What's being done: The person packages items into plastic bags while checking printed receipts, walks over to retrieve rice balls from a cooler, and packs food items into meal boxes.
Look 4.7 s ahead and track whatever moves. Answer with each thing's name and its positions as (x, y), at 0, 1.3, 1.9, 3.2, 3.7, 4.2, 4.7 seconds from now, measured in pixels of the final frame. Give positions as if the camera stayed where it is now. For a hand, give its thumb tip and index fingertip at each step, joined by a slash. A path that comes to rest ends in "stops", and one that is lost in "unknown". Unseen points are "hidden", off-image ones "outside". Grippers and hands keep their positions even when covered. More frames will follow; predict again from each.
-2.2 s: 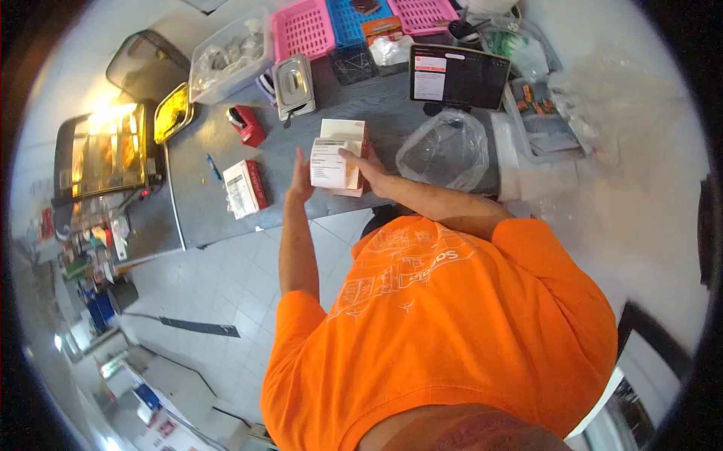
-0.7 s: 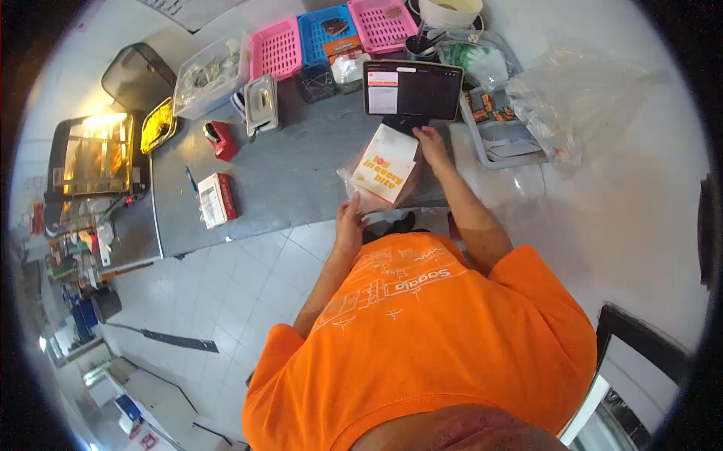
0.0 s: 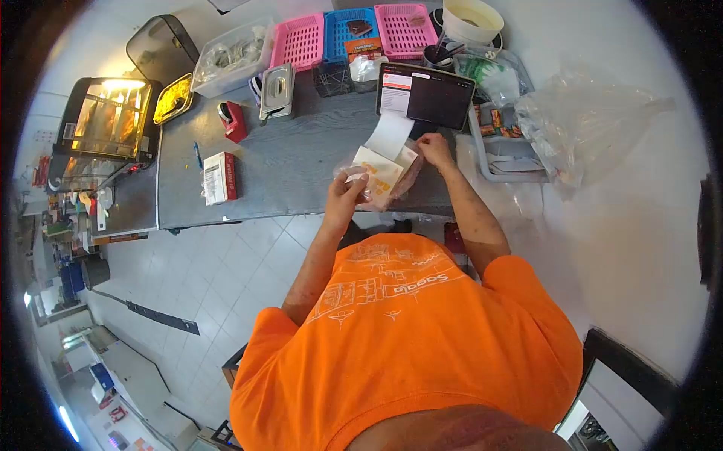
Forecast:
cream and red meal box stack with label: (382, 171) (343, 164) (353, 166) (326, 170) stops
clear plastic bag: (381, 180) (335, 152) (331, 155) (265, 137) (270, 131) (272, 131) (259, 151)
left hand: (364, 176)/(366, 175) (292, 156)/(304, 153) (275, 164)/(286, 159) (230, 148)/(242, 144) (228, 147)/(236, 144) (232, 143)/(241, 140) (225, 157)/(236, 150)
right hand: (418, 140)/(418, 144) (353, 158)/(349, 155) (393, 140)/(392, 135) (323, 84)/(328, 84) (365, 55)/(368, 52) (369, 55)/(374, 52) (286, 29)/(278, 35)

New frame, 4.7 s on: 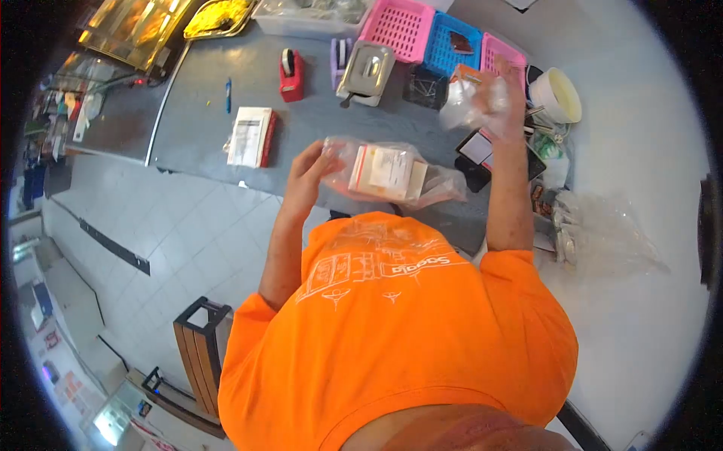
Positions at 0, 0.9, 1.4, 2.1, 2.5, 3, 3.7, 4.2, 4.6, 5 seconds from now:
cream and red meal box stack with label: (387, 173) (387, 173) (387, 173) (387, 173) (387, 173) (387, 173) (387, 173) (387, 173) (396, 201) (390, 196)
clear plastic bag: (390, 175) (374, 185) (395, 189) (406, 191) (404, 212) (409, 214) (412, 211) (417, 215) (412, 203) (402, 195)
left hand: (330, 151)/(340, 145) (339, 169)/(344, 151) (389, 197)/(402, 172) (395, 164)/(400, 179) (414, 210)/(416, 190) (406, 198)/(412, 186) (395, 224)/(391, 220) (412, 211)/(413, 209) (426, 198)/(428, 175) (405, 187)/(405, 175)
right hand: (501, 74)/(488, 69) (361, 179)/(351, 161) (405, 174)/(416, 161) (425, 183)/(424, 172) (416, 186)/(425, 179) (409, 181)/(411, 189) (417, 171)/(428, 176) (408, 161)/(417, 162) (416, 191)/(417, 181) (410, 183)/(407, 173)

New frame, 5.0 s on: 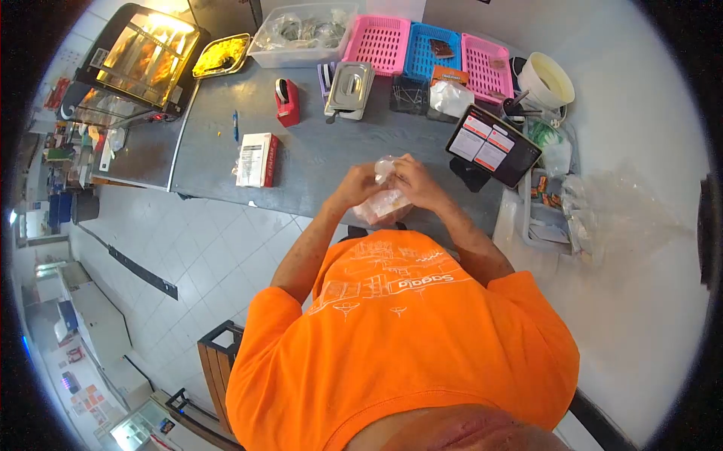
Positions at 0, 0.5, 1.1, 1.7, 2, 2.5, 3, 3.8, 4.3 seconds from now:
cream and red meal box stack with label: (384, 202) (374, 180) stops
clear plastic bag: (384, 194) (371, 172) (368, 173) (364, 183) (360, 184) (365, 189) stops
thin white cable tie: hidden (408, 90) (409, 74) (364, 160) (359, 159) hidden hidden hidden hidden
left hand: (387, 186)/(386, 175) (358, 170)/(363, 161) (354, 175)/(363, 163) (350, 174)/(354, 165) (353, 169)/(346, 165) (361, 172)/(363, 170) (360, 175)/(363, 171) (359, 174)/(361, 171) (358, 184)/(363, 175)
right hand: (389, 181)/(385, 172) (408, 93)/(407, 91) (410, 75)/(413, 73) (372, 165)/(371, 160) (363, 164)/(363, 158) (366, 194)/(365, 181) (372, 181)/(370, 172) (371, 177)/(382, 170) (376, 165)/(376, 163)

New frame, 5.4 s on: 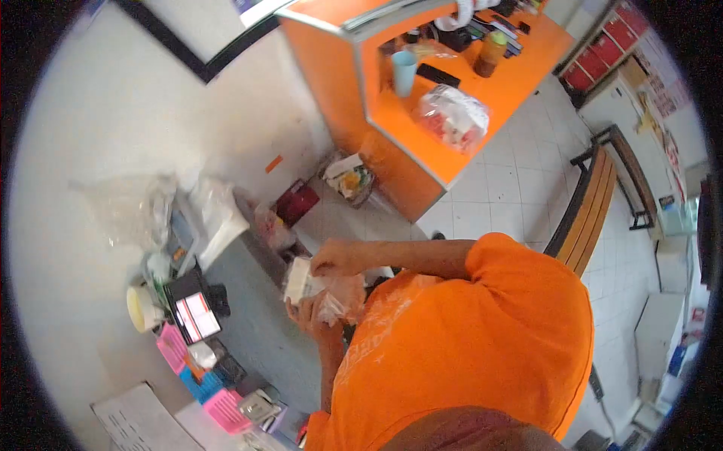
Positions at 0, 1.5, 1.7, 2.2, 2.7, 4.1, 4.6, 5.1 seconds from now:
cream and red meal box stack with label: (320, 290) (440, 148) stops
clear plastic bag: (328, 293) (444, 149) stops
printed receipt: hidden (466, 4) (466, 4) (473, 11) (510, 145) (345, 405) (347, 403) (344, 425)
left hand: (333, 297)/(324, 290) (467, 45)/(451, 36) (491, 34)/(476, 27) (508, 24)/(494, 19) (541, 120)/(525, 122) (336, 422)/(334, 418) (338, 415)/(341, 411) (345, 430)/(344, 425)
right hand: (319, 278)/(318, 273) (502, 53)/(501, 47) (503, 27)/(501, 25) (496, 2)/(498, 3) (542, 122)/(538, 122) (316, 421)/(311, 418) (322, 414)/(321, 410) outside/(320, 450)

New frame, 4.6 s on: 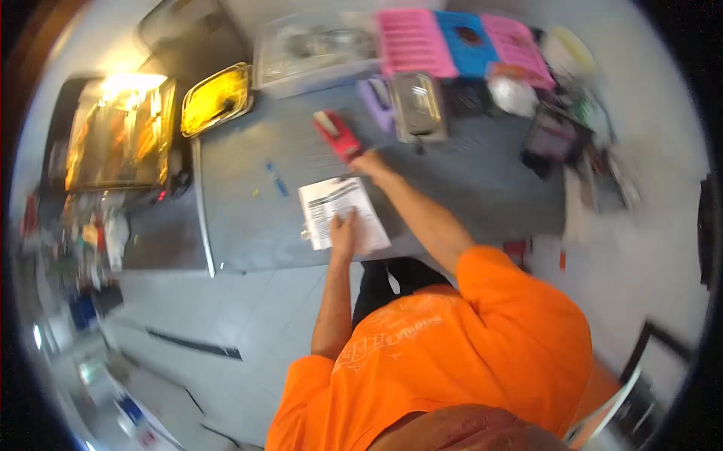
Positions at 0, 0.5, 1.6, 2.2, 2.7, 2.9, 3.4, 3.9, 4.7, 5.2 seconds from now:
printed receipt: (352, 216) (339, 219) (280, 209) (483, 360) (489, 449) (485, 431) (490, 426) (489, 428) (491, 433) (492, 438)
left hand: (354, 212)/(352, 212) (341, 232)/(345, 229) (284, 224)/(297, 214) (474, 376)/(482, 369) (516, 447)/(517, 442) (512, 421)/(514, 415) (509, 427)/(514, 414) (512, 431)/(514, 426) (509, 428)/(509, 422) (494, 437)/(500, 430)
right hand: (350, 168)/(354, 167) (320, 174)/(322, 172) (352, 167)/(354, 170) (466, 397)/(464, 396) outside (459, 443)/(452, 441) (466, 426)/(460, 424) (485, 448)/outside (509, 442)/(506, 438) outside

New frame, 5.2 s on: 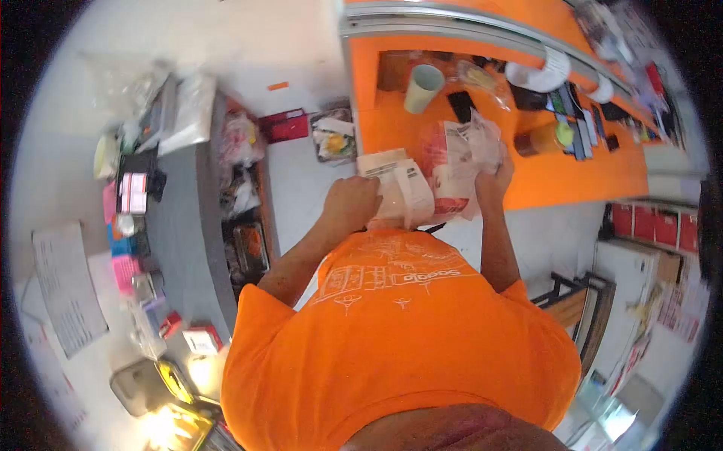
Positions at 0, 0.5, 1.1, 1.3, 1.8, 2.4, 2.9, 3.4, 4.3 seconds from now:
cream and red meal box stack with label: (390, 189) (351, 79) outside outside stops
clear plastic bag: (387, 194) (329, 78) outside outside stops
plastic bag of red boxes: (460, 163) (572, 63) (582, 22) (587, 26) stops
printed receipt: (413, 189) (359, 47) outside outside (584, 8) stops
printed receipt: hidden hidden hidden hidden hidden (562, 135) (586, 120) (515, 40) (520, 70)
left hand: (380, 203)/(373, 189) (199, 53)/(222, 30) outside outside (583, 121)/(590, 114) (530, 105)/(532, 77) (592, 110)/(588, 99) (538, 72)/(541, 49) (543, 97)/(550, 71)

